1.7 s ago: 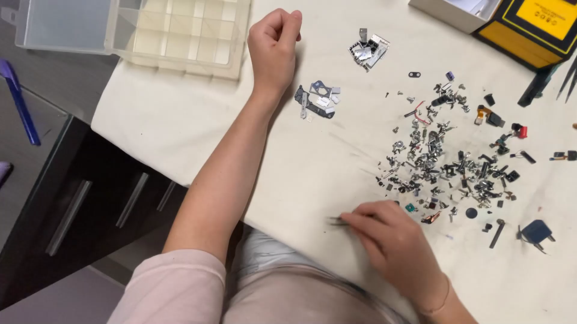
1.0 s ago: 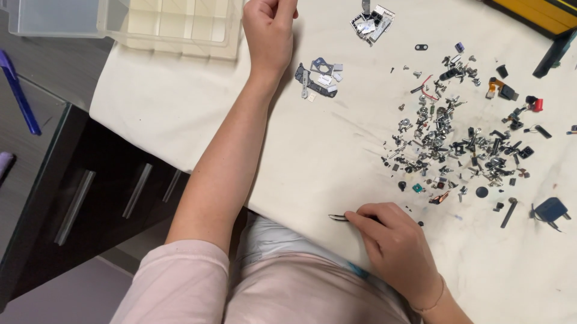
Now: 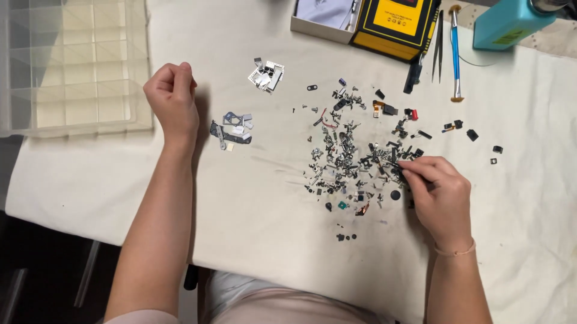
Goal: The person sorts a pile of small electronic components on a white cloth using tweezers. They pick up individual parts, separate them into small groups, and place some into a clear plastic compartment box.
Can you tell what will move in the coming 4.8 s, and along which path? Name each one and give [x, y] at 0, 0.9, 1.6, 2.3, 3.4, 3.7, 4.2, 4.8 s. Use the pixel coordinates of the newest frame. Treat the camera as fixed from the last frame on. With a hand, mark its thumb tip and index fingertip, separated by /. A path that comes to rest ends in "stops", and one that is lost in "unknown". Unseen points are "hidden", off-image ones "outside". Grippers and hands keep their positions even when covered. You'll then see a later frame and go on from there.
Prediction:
black curved tweezers: [403, 167] [401, 177] [366, 185] [368, 186] [317, 151] [421, 189] [398, 185] [404, 183]
right hand: [409, 170]/[401, 164] [406, 181]/[401, 174] [372, 188]/[366, 182] [375, 188]/[369, 182] [318, 152]/[312, 144] [417, 189]/[416, 179] [402, 188]/[397, 181] [410, 185]/[404, 180]

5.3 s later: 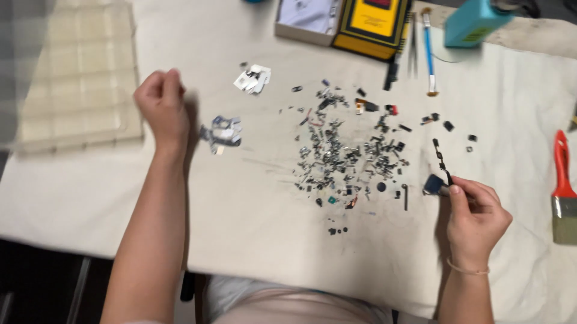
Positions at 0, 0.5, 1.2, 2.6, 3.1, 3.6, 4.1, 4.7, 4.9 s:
black curved tweezers: [450, 181] [485, 197] [537, 195] [474, 124] [464, 170] [424, 167] [423, 145] [423, 141] [429, 148]
black and gold flex strip: [439, 156] [480, 168] [478, 185] stops
dark blue square module: [434, 184] [434, 184] [434, 184] [434, 184] [434, 185] [412, 169] [402, 149] [413, 137] [413, 138]
left hand: [174, 73]/[176, 99] [163, 82]/[162, 109] [168, 82]/[168, 107] [176, 79]/[178, 106] [175, 78]/[181, 103] [176, 78]/[182, 103] [178, 80]/[186, 100] stops
right hand: [457, 185]/[457, 180] [490, 202]/[486, 194] [500, 181]/[507, 177] [465, 136]/[447, 143] [426, 202]/[436, 178] [403, 173]/[406, 172] [406, 142]/[405, 137] [426, 140]/[422, 126] [422, 142]/[425, 127]

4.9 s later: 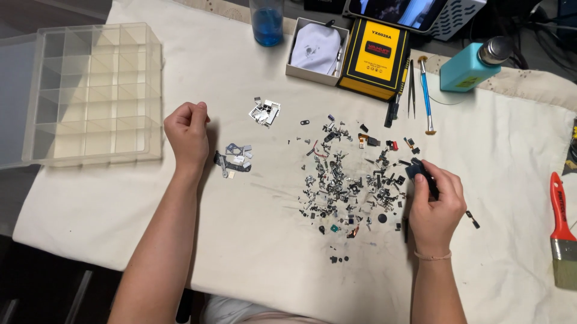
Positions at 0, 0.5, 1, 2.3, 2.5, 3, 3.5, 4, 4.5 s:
black curved tweezers: [429, 181] [446, 175] [448, 171] [447, 174] [447, 186] [444, 182] [441, 182] [433, 178] [406, 174]
right hand: [423, 174]/[426, 161] [441, 180]/[458, 167] [444, 182]/[457, 179] [447, 184]/[451, 186] [433, 184]/[453, 191] [439, 181]/[447, 186] [436, 182]/[446, 185] [433, 181]/[429, 173] [409, 179]/[407, 173]

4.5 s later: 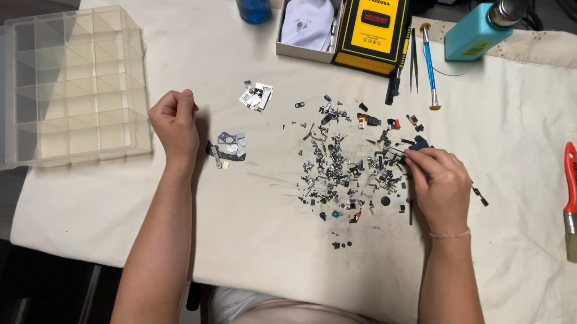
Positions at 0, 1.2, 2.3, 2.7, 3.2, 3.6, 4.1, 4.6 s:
black curved tweezers: [406, 154] [387, 163] [381, 165] [379, 165] [379, 167] [381, 167] [391, 164] [378, 167]
thin black cable with silver end: hidden [370, 154] [364, 149] [363, 144] [367, 146] [363, 149] [374, 147] [361, 146]
left hand: [187, 93]/[190, 115] [374, 160]/[352, 144] [370, 167]/[369, 156] [366, 162]/[368, 154] [361, 165]/[368, 153] [360, 166]/[364, 157] [355, 162]/[359, 161] [364, 162]/[367, 155]
right hand: [410, 158]/[407, 152] [392, 163]/[388, 156] [388, 169]/[382, 165] [386, 169]/[381, 164] [385, 169]/[382, 165] [388, 169]/[384, 164] [398, 167]/[394, 161] [384, 170]/[381, 166]

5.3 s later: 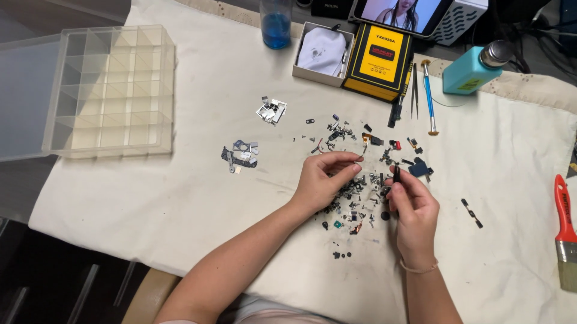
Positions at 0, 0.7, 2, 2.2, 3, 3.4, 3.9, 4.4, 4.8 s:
black curved tweezers: [397, 176] [393, 199] [375, 188] [404, 179] [483, 185] [431, 155] [424, 152] [423, 153] [422, 145]
thin black cable with silver end: [363, 151] [375, 189] [367, 180] [396, 168] [467, 157] stops
small black and orange flex module: [415, 145] [415, 145] [415, 145] [415, 145] [415, 145] [415, 145] [415, 145] [411, 144] [409, 132]
left hand: [361, 167]/[361, 156] [366, 202]/[376, 197] [365, 186]/[367, 167] [359, 178]/[356, 157] [276, 130]/[287, 127] [292, 138]/[297, 144] [294, 141]/[297, 147] [293, 139]/[297, 145] [303, 146]/[308, 148]
right hand: [395, 184]/[393, 170] [379, 192]/[381, 193] [379, 193]/[372, 184] [408, 184]/[403, 174] [491, 189]/[485, 187] [437, 161]/[434, 151] [428, 157]/[426, 149] [425, 156]/[424, 148] [423, 146]/[423, 137]

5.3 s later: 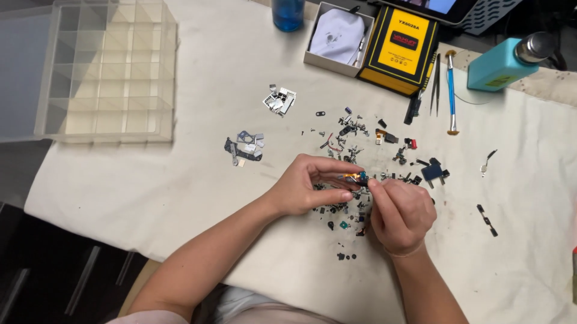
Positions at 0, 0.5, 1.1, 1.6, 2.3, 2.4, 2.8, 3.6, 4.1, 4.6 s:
black curved tweezers: [371, 185] [367, 182] [354, 179] [360, 182] [362, 182] [365, 181] [374, 187] [360, 200] [388, 189] [389, 189]
small black and orange flex module: [357, 178] [355, 177] [347, 166] [345, 163] [345, 161] [343, 162] [337, 159] [337, 160] [348, 174] [358, 181]
left hand: [350, 199]/[362, 171] [342, 189]/[358, 165] [338, 173]/[348, 157] [340, 172]/[344, 163] [340, 177]/[344, 160] [338, 174]/[345, 159] [329, 165]/[336, 155] [329, 168]/[336, 158] [340, 184]/[348, 174] [347, 191]/[355, 181]
right hand: [378, 185]/[369, 182] [372, 185]/[365, 183] [358, 183]/[354, 175] [361, 180]/[357, 172] [361, 181]/[359, 172] [366, 181]/[363, 172] [362, 191]/[362, 182] [354, 203]/[351, 196] [363, 183]/[369, 180] [361, 183]/[368, 179]

